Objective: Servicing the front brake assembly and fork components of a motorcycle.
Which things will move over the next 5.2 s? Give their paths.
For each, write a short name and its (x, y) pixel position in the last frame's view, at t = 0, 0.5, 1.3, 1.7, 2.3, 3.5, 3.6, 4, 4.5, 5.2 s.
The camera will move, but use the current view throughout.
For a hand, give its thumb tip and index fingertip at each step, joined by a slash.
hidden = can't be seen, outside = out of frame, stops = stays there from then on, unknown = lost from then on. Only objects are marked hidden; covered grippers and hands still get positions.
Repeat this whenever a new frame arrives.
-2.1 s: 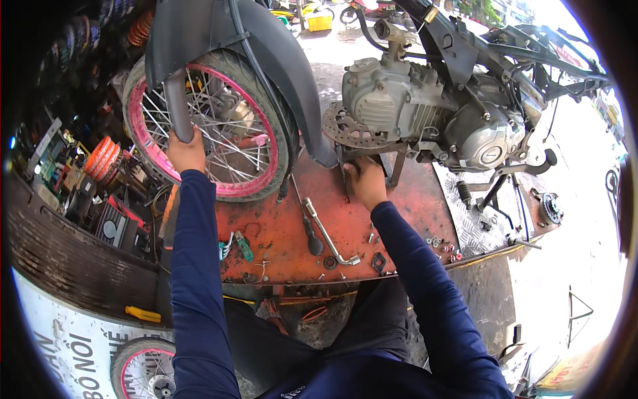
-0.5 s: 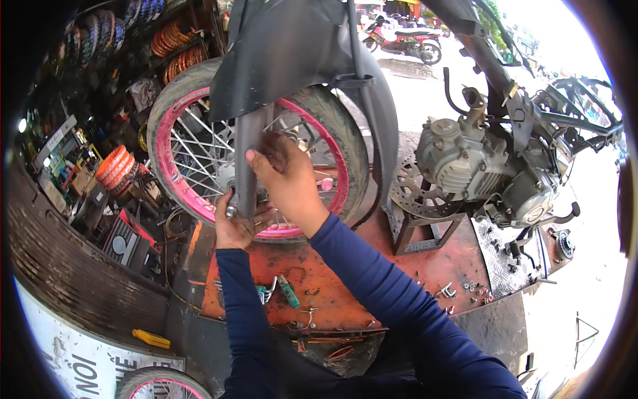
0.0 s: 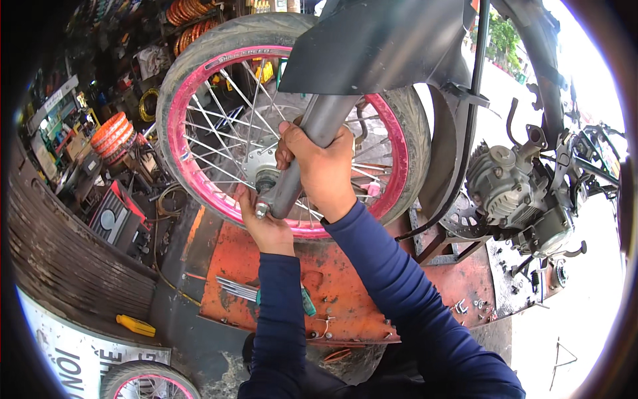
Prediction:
metal stand with brake disc top: (451, 231) (451, 231) (451, 231) (451, 231) (451, 231) (451, 236) (453, 237) (463, 235) (473, 232) (474, 233)
motorcycle front fork with pink-rimmed wheel: (289, 135) (290, 140) (311, 127) (313, 126) (307, 122) (304, 131) (304, 128) (299, 126) (296, 127) (294, 133)
left hand: (242, 192)/(249, 186) (236, 176)/(250, 168) (229, 166)/(238, 163) (233, 169)/(243, 164) (235, 168)/(247, 161) (232, 165)/(244, 156) (231, 163)/(243, 156) (227, 162)/(238, 158) (221, 160)/(232, 155) (221, 158)/(232, 151)
right hand: (285, 128)/(288, 138) (278, 131)/(286, 145) (279, 115)/(288, 120) (282, 113)/(292, 105) (444, 269)/(452, 270) (428, 256)/(433, 258) (430, 259)/(434, 261) (453, 256)/(456, 259) (462, 251)/(468, 256) (462, 251)/(466, 259)

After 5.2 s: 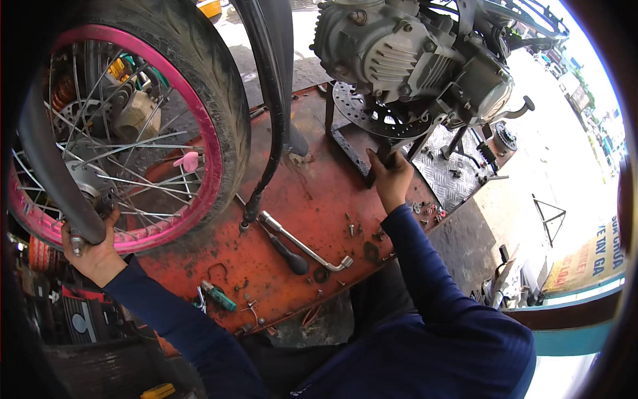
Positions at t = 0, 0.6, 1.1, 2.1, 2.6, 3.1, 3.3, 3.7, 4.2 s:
metal stand with brake disc top: (377, 128) (371, 131) (375, 130) (361, 135) (347, 151) (343, 145) (330, 143) (324, 118) (320, 109)
left hand: (67, 218)/(75, 201) (73, 210)/(75, 206) (63, 219)/(71, 201) (68, 213)/(74, 211) (71, 216)/(76, 209) (71, 221)/(79, 209) (79, 219)/(85, 213) (78, 218)/(85, 209) (81, 215)/(90, 204)
right hand: (372, 153)/(382, 160) (377, 169)/(390, 159) (398, 175)/(408, 165) (340, 180)/(351, 176) (315, 208)/(326, 198) (304, 199)/(316, 194) (284, 186)/(295, 183) (261, 160)/(262, 146) (271, 145)/(268, 132)

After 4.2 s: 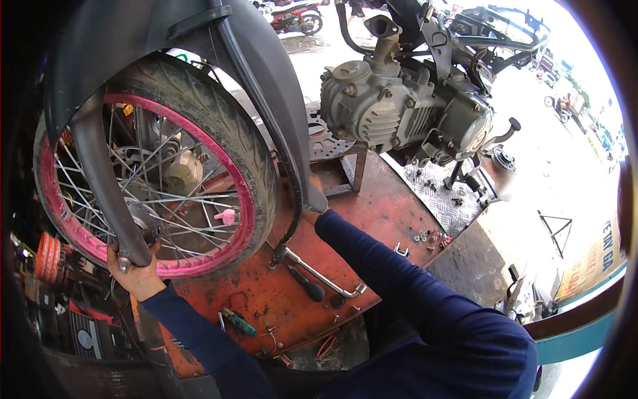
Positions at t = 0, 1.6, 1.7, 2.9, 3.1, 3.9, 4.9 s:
metal stand with brake disc top: (331, 155) (313, 155) (314, 155) (339, 178) (349, 191) (340, 205) (333, 201)
motorcycle front fork with pink-rimmed wheel: (150, 175) (149, 191) (149, 192) (152, 199) (151, 198) (153, 200) hidden
left hand: (112, 240)/(120, 231) (125, 197)/(124, 206) (122, 199)/(121, 207) (105, 200)/(101, 214) (91, 209)/(91, 193) (113, 192)/(109, 203) unknown
right hand: (289, 188)/(285, 176) (343, 173)/(348, 167) (337, 166)/(340, 166) (369, 159)/(355, 165) (386, 172)/(369, 181) (391, 168)/(393, 180) (384, 213)/(391, 191)

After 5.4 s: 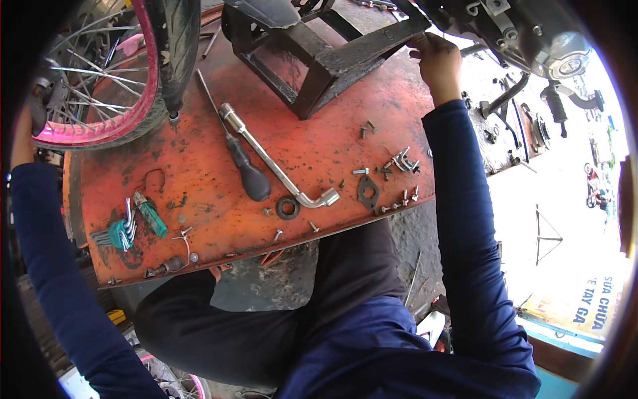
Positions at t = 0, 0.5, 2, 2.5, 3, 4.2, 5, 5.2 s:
metal stand with brake disc top: (319, 45) (307, 25) (367, 62) (371, 59) (386, 72) (383, 59) (445, 64) (420, 58)
motorcycle front fork with pink-rimmed wheel: hidden (79, 60) (72, 38) (72, 38) (72, 38) (72, 38) (72, 38) (60, 58)
right hand: (418, 34)/(414, 41) (327, 76)/(340, 69) (461, 98)/(439, 99) (457, 107)/(441, 105) (471, 117)/(453, 109) (459, 116)/(432, 105) (501, 164)/(501, 135) (491, 164)/(510, 97)

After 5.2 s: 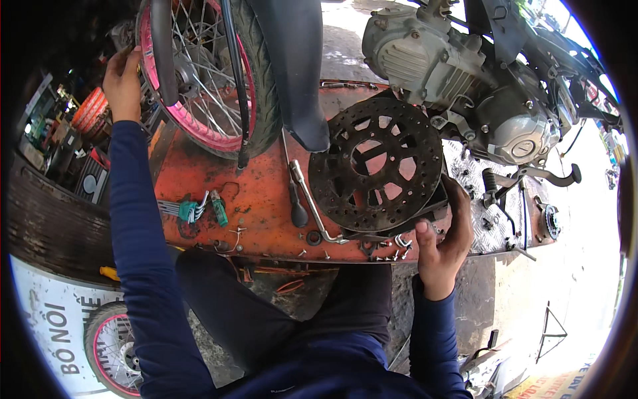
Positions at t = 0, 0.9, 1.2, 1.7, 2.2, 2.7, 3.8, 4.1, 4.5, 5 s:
metal stand with brake disc top: (377, 165) (383, 164) (380, 162) (365, 153) (375, 144) (385, 148) (385, 152) (383, 150) (385, 148) (390, 143)
motorcycle front fork with pink-rimmed wheel: (199, 72) (189, 66) (213, 71) stops
left hand: (141, 49)/(137, 47) (182, 38)/(177, 34) (252, 238)/(251, 204) (304, 164)/(316, 153) (318, 109)/(336, 110) (335, 120)/(354, 131) (364, 130)/(360, 129) (367, 130)/(361, 125) (370, 130)/(353, 123) (392, 138)/(371, 120)
right hand: (424, 219)/(456, 184) (453, 166)/(449, 160) (450, 152)/(444, 147) (429, 132)/(420, 131) (435, 141)/(426, 139) (411, 153)/(426, 148) (499, 146)/(490, 136) (504, 144)/(494, 139) (500, 144)/(493, 136) (430, 163)/(431, 154)

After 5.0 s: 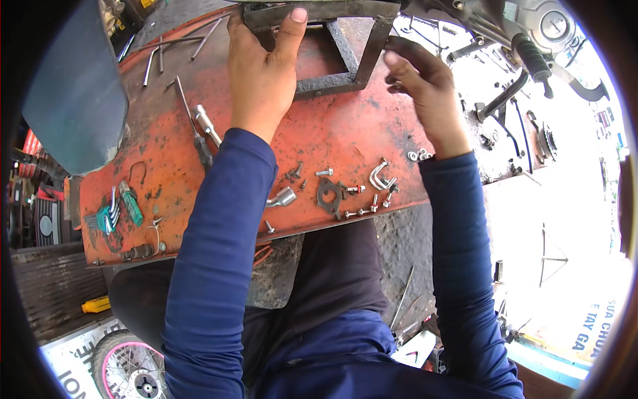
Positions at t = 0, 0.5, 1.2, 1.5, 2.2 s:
metal stand with brake disc top: (321, 35) (297, 37) (303, 25) stops
left hand: (315, 11)/(279, 6) (292, 33)/(260, 14) (302, 236)/(298, 213) (280, 167)/(241, 101) (180, 315)/(180, 296)
right hand: (394, 52)/(392, 44) (397, 98)/(416, 79) (405, 197)/(422, 182) (410, 181)/(425, 173) (422, 172)/(429, 163)

